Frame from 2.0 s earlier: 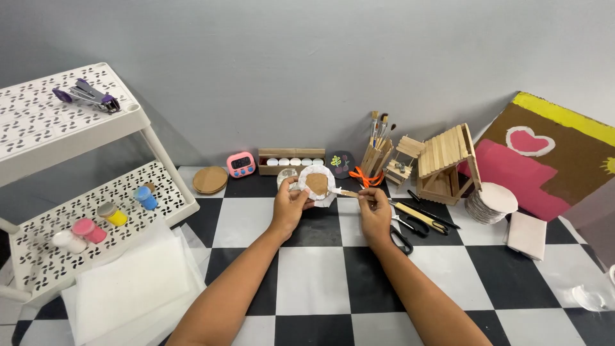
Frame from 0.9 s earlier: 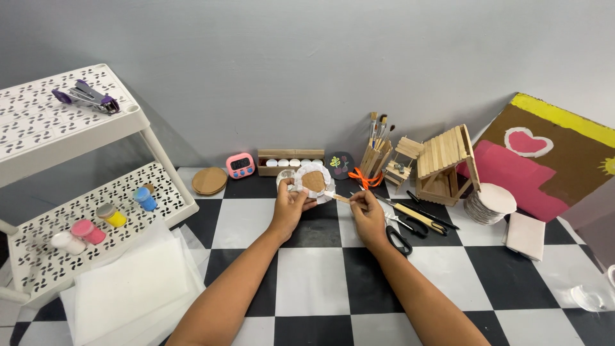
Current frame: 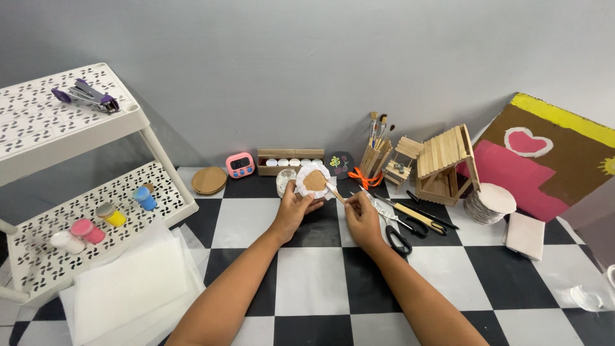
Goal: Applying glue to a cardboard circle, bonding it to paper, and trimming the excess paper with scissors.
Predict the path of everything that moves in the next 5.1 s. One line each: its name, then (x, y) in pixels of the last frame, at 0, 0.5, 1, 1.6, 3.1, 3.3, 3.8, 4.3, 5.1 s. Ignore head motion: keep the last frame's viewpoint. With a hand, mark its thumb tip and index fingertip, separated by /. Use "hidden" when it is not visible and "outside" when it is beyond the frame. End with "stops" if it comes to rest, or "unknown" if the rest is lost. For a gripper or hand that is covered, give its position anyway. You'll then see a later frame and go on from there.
cardboard circle wrapped in white paper: (315, 181) (315, 182) (313, 180) (315, 181) (315, 180) (314, 180) (312, 178) (292, 172) (268, 166)
wooden glue applicator stick: (338, 196) (343, 192) (340, 196) (340, 195) (343, 191) (341, 192) (338, 198) (336, 196) (294, 181)
left hand: (313, 194)/(306, 183) (312, 193)/(306, 181) (309, 192)/(302, 178) (310, 193)/(305, 180) (308, 191)/(310, 181) (309, 190)/(310, 184) (305, 188)/(307, 180) (285, 182)/(282, 174) (265, 178)/(263, 171)
right hand: (348, 204)/(347, 201) (352, 200)/(351, 197) (352, 203)/(350, 201) (350, 203)/(350, 201) (353, 201)/(352, 198) (351, 202)/(350, 198) (348, 207)/(347, 202) (347, 202)/(345, 200) (297, 179)/(297, 181)

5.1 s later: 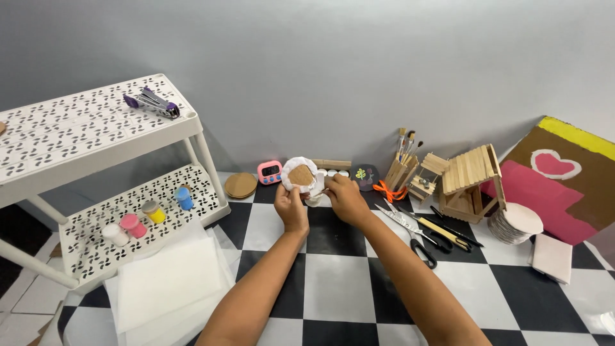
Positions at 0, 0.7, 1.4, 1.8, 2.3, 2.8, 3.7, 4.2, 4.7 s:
cardboard circle wrapped in white paper: (301, 176) (361, 205) (367, 207) (366, 209) (366, 209) (365, 212) (368, 207) stops
left hand: (297, 187)/(295, 180) (336, 201)/(344, 190) (358, 217)/(356, 216) (356, 218)/(351, 219) (357, 215)/(352, 218) (354, 213)/(350, 218) (356, 213)/(355, 212) stops
right hand: (327, 189)/(326, 191) (369, 204)/(367, 204) (370, 208)/(375, 209) (368, 211)/(372, 209) (367, 212)/(369, 207) (365, 215)/(365, 209) (370, 209)/(369, 210) (362, 216)/(365, 216) (364, 213)/(366, 213)

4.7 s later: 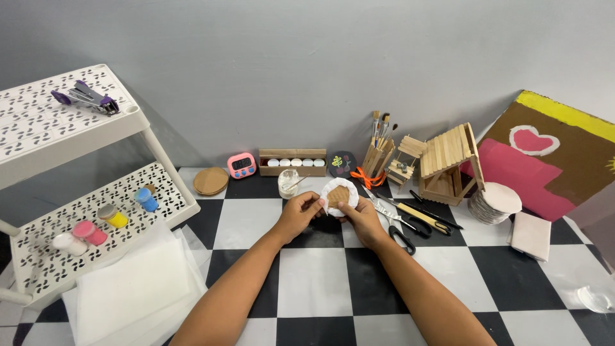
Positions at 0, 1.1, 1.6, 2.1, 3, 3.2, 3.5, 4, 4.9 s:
left hand: (325, 199)/(326, 206) (325, 203)/(322, 212) (324, 205)/(321, 212) (328, 207)/(329, 205) (325, 206)/(324, 209) (323, 208)/(323, 212) (324, 207)/(323, 212) (324, 200)/(323, 202) (318, 200)/(316, 189)
right hand: (337, 202)/(340, 201) (333, 204)/(337, 202) (336, 199)/(337, 199) (343, 196)/(343, 196) (333, 203)/(337, 198) (334, 202)/(337, 199) (333, 202)/(337, 199) (338, 202)/(340, 194) (342, 210)/(348, 179)

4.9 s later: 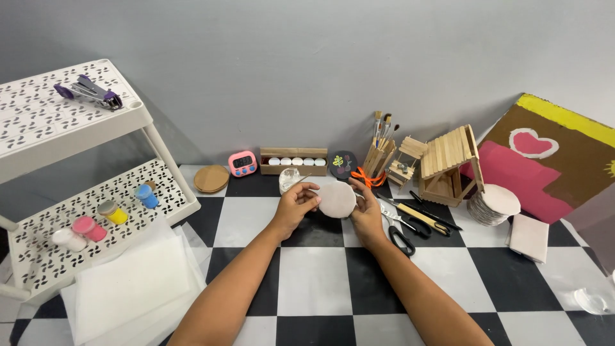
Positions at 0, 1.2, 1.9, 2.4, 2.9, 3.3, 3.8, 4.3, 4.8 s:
right hand: (343, 210)/(350, 179) (346, 199)/(347, 197) (350, 199)/(351, 196) (346, 199)/(348, 198) (342, 203)/(344, 199) (343, 201)/(346, 196) (345, 201)/(349, 189) (344, 203)/(352, 180) (344, 203)/(350, 180)

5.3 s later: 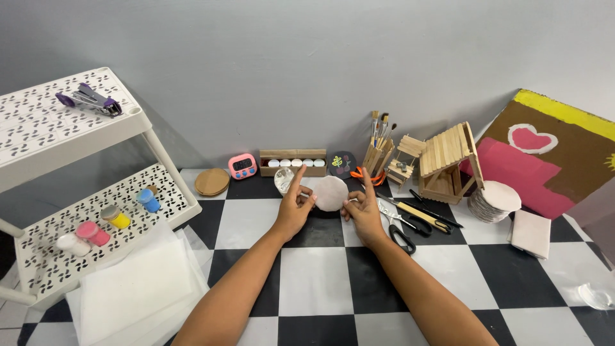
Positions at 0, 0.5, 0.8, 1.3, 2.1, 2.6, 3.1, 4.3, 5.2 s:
left hand: (311, 196)/(302, 167) (316, 197)/(316, 179) (318, 200)/(316, 181) (311, 194)/(316, 183) (310, 198)/(318, 182) (313, 200)/(316, 179) (311, 195)/(313, 178) (317, 201)/(320, 185) (322, 207)/(316, 180)
right hand: (345, 202)/(364, 170) (346, 200)/(347, 186) (345, 201)/(355, 191) (347, 199)/(351, 193) (353, 202)/(352, 183) (351, 200)/(351, 193) (350, 200)/(348, 192) (343, 201)/(345, 191) (342, 204)/(347, 181)

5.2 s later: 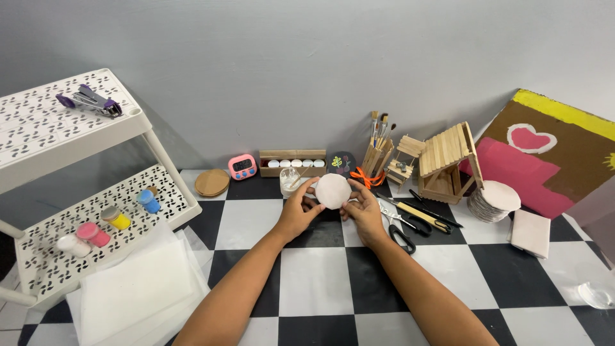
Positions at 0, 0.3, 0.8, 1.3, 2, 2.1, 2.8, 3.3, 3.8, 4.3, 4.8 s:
cardboard circle wrapped in white paper: (332, 190) (332, 190) (333, 190) (337, 190) (432, 185) (465, 191) (531, 200) (527, 193) (537, 192) (537, 192) hidden
left hand: (323, 207)/(316, 179) (319, 204)/(315, 178) (319, 203)/(317, 179) (319, 200)/(318, 177) (396, 191)/(396, 164) (422, 198)/(423, 169) (482, 219)/(486, 200) (482, 221)/(482, 195) (473, 219)/(478, 197) (376, 195)/(380, 171) (175, 238)/(186, 222)
right hand: (343, 204)/(348, 181) (340, 207)/(348, 182) (340, 206)/(350, 184) (342, 204)/(351, 182) (419, 196)/(434, 172) (445, 203)/(463, 177) (514, 219)/(528, 203) (502, 211)/(514, 197) (518, 211)/(531, 194) (392, 183)/(387, 172) (219, 229)/(212, 227)

